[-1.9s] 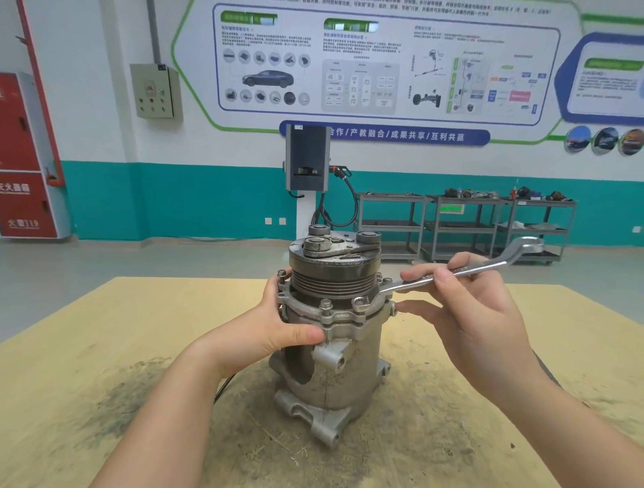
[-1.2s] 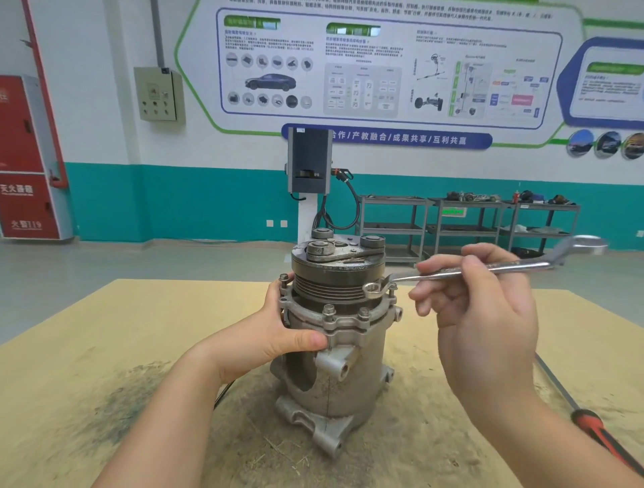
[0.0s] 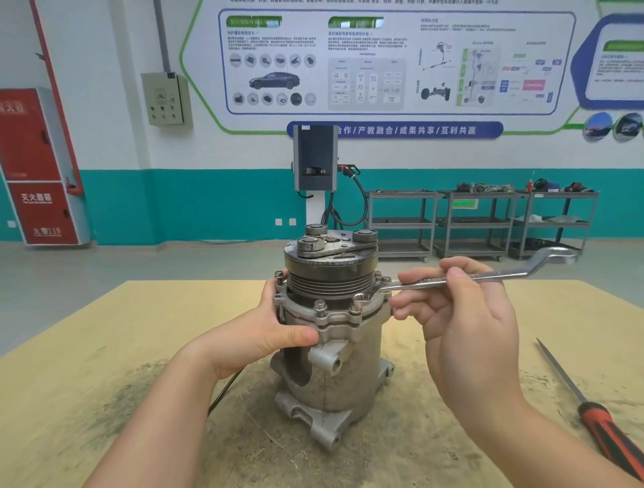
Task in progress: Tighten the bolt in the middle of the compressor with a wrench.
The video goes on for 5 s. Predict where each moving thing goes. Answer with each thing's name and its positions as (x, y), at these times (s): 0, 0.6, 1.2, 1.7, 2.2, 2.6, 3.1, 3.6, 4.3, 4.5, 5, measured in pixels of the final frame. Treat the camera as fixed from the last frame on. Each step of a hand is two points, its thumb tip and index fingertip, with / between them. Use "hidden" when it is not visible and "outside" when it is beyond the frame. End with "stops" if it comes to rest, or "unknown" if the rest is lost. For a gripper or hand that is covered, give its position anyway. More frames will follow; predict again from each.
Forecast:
silver offset ring wrench: (468, 279) (441, 267) (453, 333) (459, 268) (465, 330) (474, 271) (435, 273) (451, 286) (435, 273) (438, 275) (460, 331)
right hand: (450, 268)/(441, 267) (425, 259)/(419, 259) (418, 306)/(396, 306) (440, 259)/(438, 249) (429, 300)/(412, 301) (431, 254)/(436, 239) (414, 267)/(421, 249) (439, 263)/(439, 265) (419, 266)/(424, 245) (424, 265)/(426, 248) (390, 295)/(387, 273)

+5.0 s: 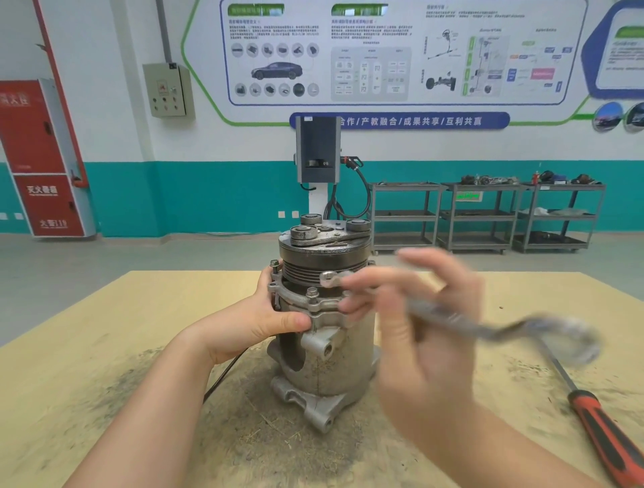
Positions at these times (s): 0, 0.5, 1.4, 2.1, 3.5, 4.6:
silver offset ring wrench: (438, 314) (432, 258) (335, 374) (420, 264) (255, 326) (496, 289)
grey metal compressor with pulley: (324, 322) (325, 323) (325, 321) (324, 323) (322, 323) (358, 346)
steel hex bolt: (347, 293) (348, 292) (342, 290) (344, 294) hidden (392, 318)
left hand: (320, 334)/(301, 261) (319, 330)/(300, 260) (322, 332)/(301, 263) (317, 330)/(301, 262) (314, 306)/(296, 278) (365, 378)/(308, 280)
right hand: (373, 280)/(368, 258) (413, 255)/(416, 241) (314, 330)/(319, 314) (404, 257)/(409, 252) (273, 312)/(272, 305) (479, 276)/(497, 267)

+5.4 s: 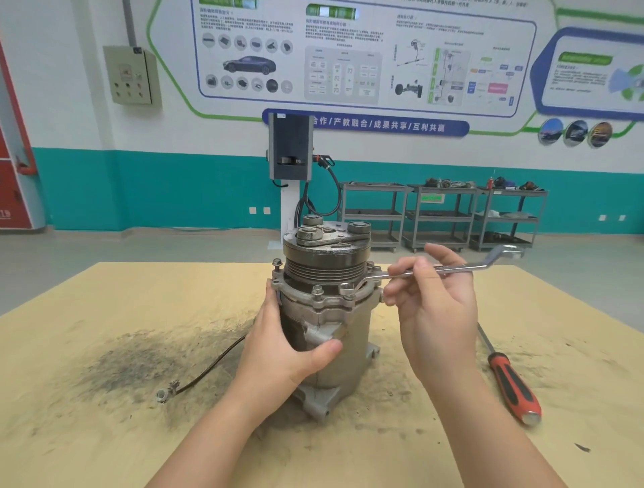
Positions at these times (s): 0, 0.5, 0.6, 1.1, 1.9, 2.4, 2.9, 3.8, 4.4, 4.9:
silver offset ring wrench: (433, 272) (440, 296) (427, 317) (440, 275) (428, 301) (418, 273) (435, 308) (433, 324) (427, 272) (429, 287)
right hand: (419, 260)/(427, 249) (420, 275)/(424, 273) (394, 283)/(379, 283) (426, 256)/(426, 256) (388, 270)/(374, 269) (412, 259)/(403, 257) (402, 272)/(383, 279) (408, 288)/(385, 291) (421, 257)/(407, 260) (428, 263)/(407, 268)

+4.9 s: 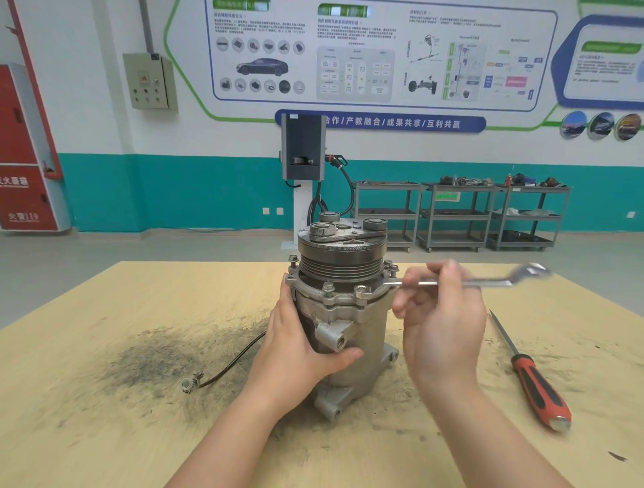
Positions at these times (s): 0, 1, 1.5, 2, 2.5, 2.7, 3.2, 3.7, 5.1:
silver offset ring wrench: (450, 284) (445, 275) (488, 282) (433, 269) (491, 284) (495, 272) (466, 269) (484, 276) (470, 259)
grey metal compressor with pulley: (339, 317) (339, 317) (339, 317) (340, 317) (345, 316) (354, 318) stops
steel hex bolt: (362, 292) (361, 292) (361, 294) (361, 292) (379, 291) hidden hidden hidden hidden
steel hex bolt: (328, 288) (328, 288) (328, 288) (328, 288) (348, 289) (393, 280) (389, 283) (389, 283) (395, 280)
left hand: (363, 354)/(301, 275) (365, 353)/(301, 273) (366, 352)/(303, 271) (371, 342)/(300, 269) (386, 335)/(285, 271) (403, 322)/(289, 289) (340, 325)/(323, 269) (334, 313)/(330, 294) (338, 354)/(315, 344)
right hand: (449, 259)/(426, 265) (448, 256)/(441, 246) (476, 251)/(464, 256) (428, 253)/(422, 253) (471, 251)/(455, 257) (480, 258)/(476, 256) (455, 261)/(454, 254) (463, 266)/(464, 262) (460, 247)/(453, 238)

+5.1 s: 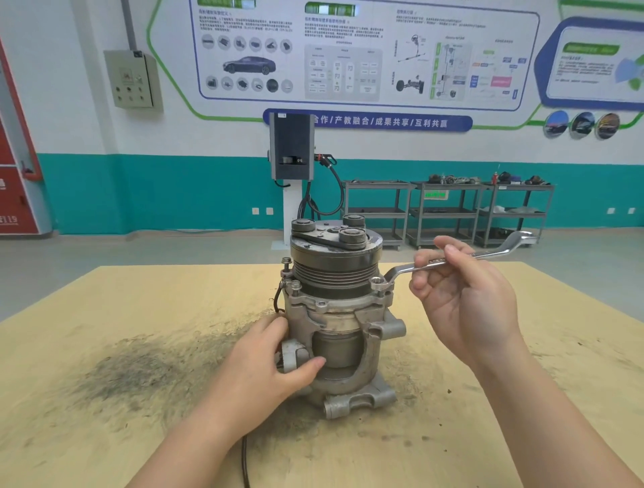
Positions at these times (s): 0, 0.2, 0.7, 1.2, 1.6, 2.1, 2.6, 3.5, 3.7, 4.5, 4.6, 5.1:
silver offset ring wrench: (453, 261) (452, 260) (379, 331) (456, 265) (404, 335) (472, 264) (477, 294) (443, 270) (450, 266) (478, 285) (451, 338) (475, 250)
left hand: (321, 361)/(298, 350) (319, 360)/(302, 344) (319, 360)/(313, 332) (316, 351)/(308, 343) (318, 352)/(306, 341) (317, 351)/(304, 341) (315, 350)/(296, 346) (314, 349)/(294, 348) (314, 350)/(291, 353) (317, 349)/(288, 354) (315, 350)/(288, 352) (316, 352)/(294, 349)
right hand: (443, 249)/(435, 240) (440, 248)/(433, 242) (352, 306)/(354, 300) (443, 253)/(432, 252) (367, 301)/(355, 304) (464, 248)/(441, 252) (452, 265)/(425, 281) (436, 253)/(425, 260) (443, 249)/(436, 254) (471, 264)/(455, 264) (414, 304)/(390, 305) (476, 235)/(457, 238)

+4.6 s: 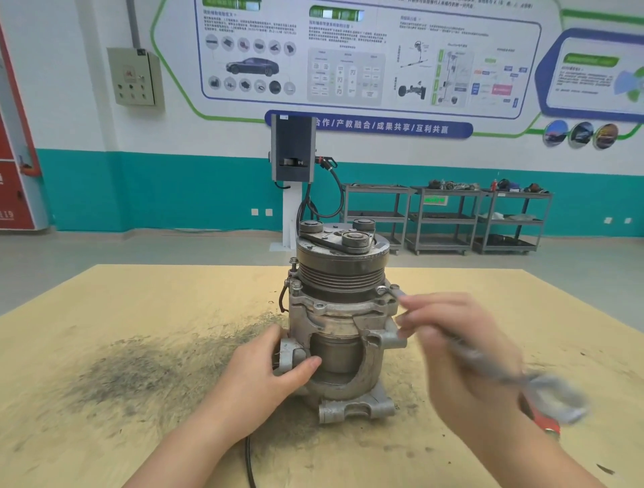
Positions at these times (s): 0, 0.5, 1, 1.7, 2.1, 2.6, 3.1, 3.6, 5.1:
silver offset ring wrench: (463, 349) (485, 258) (449, 272) (454, 279) (313, 336) (458, 268) (478, 287) (482, 283) (467, 282)
steel hex bolt: (382, 291) (387, 288) (384, 292) (382, 292) (381, 291) (380, 291) (374, 294) (373, 300) (376, 294)
left hand: (318, 357)/(289, 358) (318, 359)/(295, 355) (319, 358)/(291, 357) (318, 357)/(288, 360) (316, 357)/(301, 348) (318, 360)/(306, 353) (306, 351)/(288, 353) (306, 351)/(286, 353) (310, 349)/(282, 361)
right hand: (425, 313)/(399, 313) (486, 243)/(467, 246) (440, 261)/(439, 261) (457, 260)/(438, 267) (323, 304)/(327, 305) (451, 258)/(446, 248) (469, 265)/(451, 268) (458, 258)/(439, 263) (463, 262)/(448, 275)

